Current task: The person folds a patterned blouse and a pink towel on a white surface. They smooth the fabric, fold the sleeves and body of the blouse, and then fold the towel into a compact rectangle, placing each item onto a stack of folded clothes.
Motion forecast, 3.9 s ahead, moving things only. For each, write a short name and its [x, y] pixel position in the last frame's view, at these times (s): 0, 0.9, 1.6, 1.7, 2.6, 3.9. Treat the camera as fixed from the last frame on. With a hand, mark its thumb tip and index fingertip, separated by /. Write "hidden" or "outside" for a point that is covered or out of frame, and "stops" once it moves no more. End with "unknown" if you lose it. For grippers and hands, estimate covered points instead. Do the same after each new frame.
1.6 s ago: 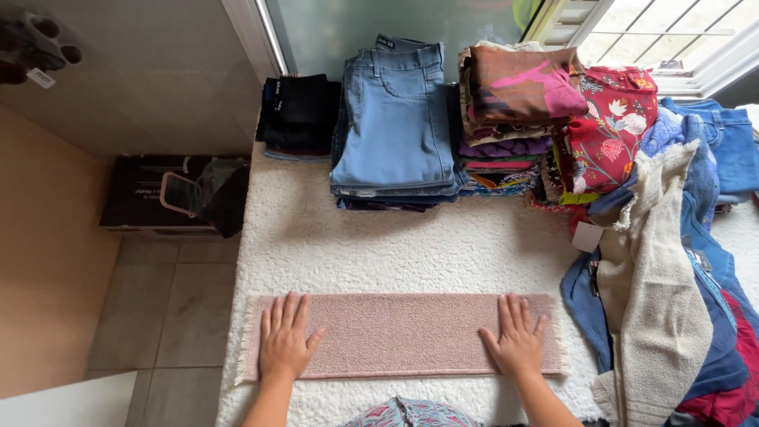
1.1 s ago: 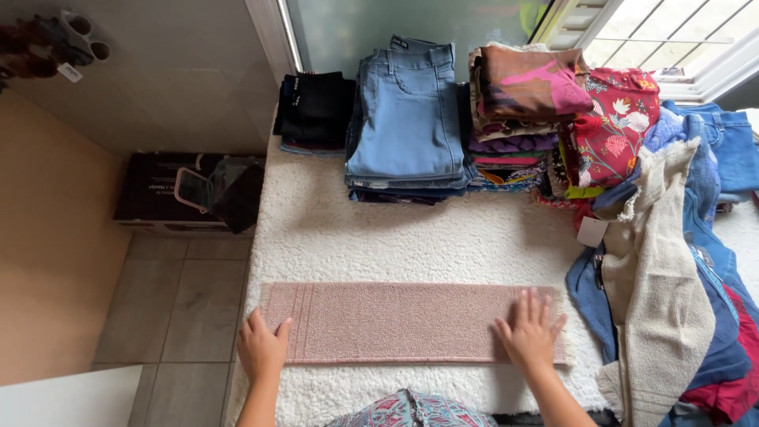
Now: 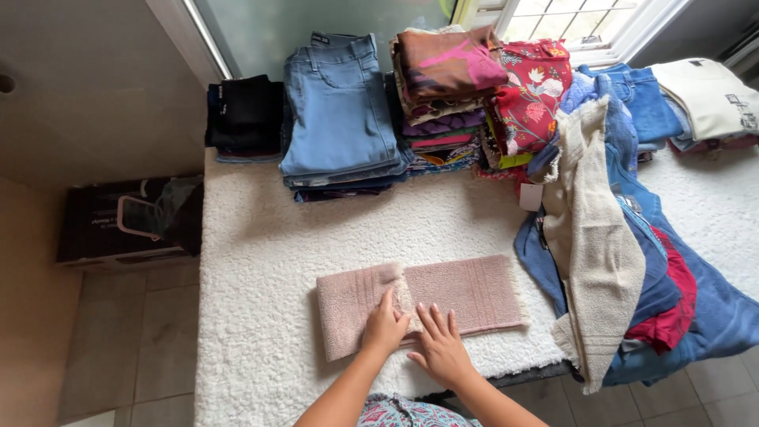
left hand: [408, 316]/[393, 286] [362, 316]/[355, 287] [355, 300]/[339, 267] [340, 291]/[337, 278] [328, 289]/[343, 261] [341, 342]/[303, 304]
right hand: [405, 355]/[417, 330] [408, 311]/[415, 286] [359, 324]/[369, 277] [363, 323]/[375, 278] [367, 322]/[375, 278] [373, 315]/[375, 280]

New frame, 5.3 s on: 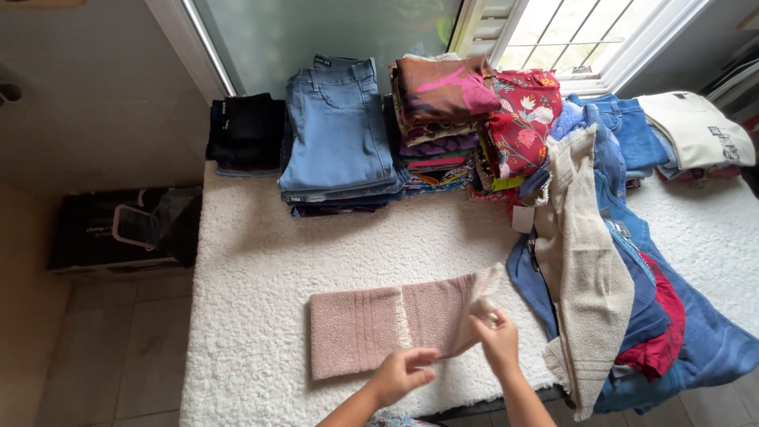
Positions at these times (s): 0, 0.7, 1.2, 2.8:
pink fringed towel: [403, 323] [359, 332] [363, 330] [363, 326]
left hand: [437, 375]/[440, 354] [336, 333]/[328, 321] [321, 338]/[317, 352] [341, 341]/[333, 340]
right hand: [471, 320]/[474, 308] [391, 328]/[381, 309] [368, 331]/[372, 296] [400, 349]/[404, 345]

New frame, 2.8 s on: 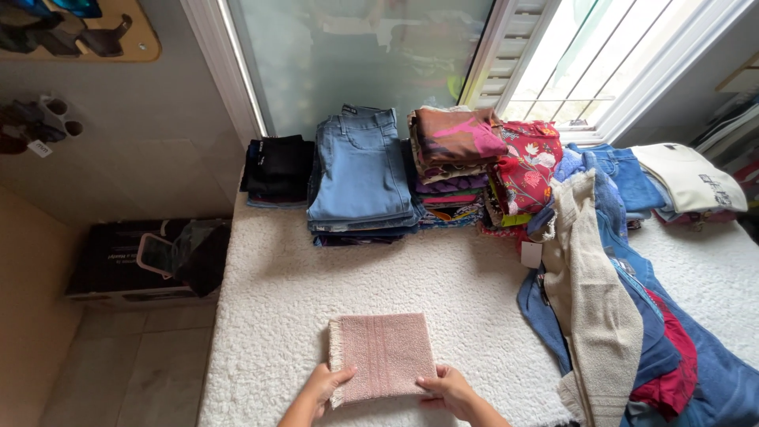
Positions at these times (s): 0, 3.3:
pink fringed towel: [381, 356] [462, 135]
beige fringed towel: [595, 302] [570, 299]
left hand: [359, 369]/[350, 369] [404, 372]/[400, 362]
right hand: [416, 380]/[419, 377] [556, 338]/[555, 336]

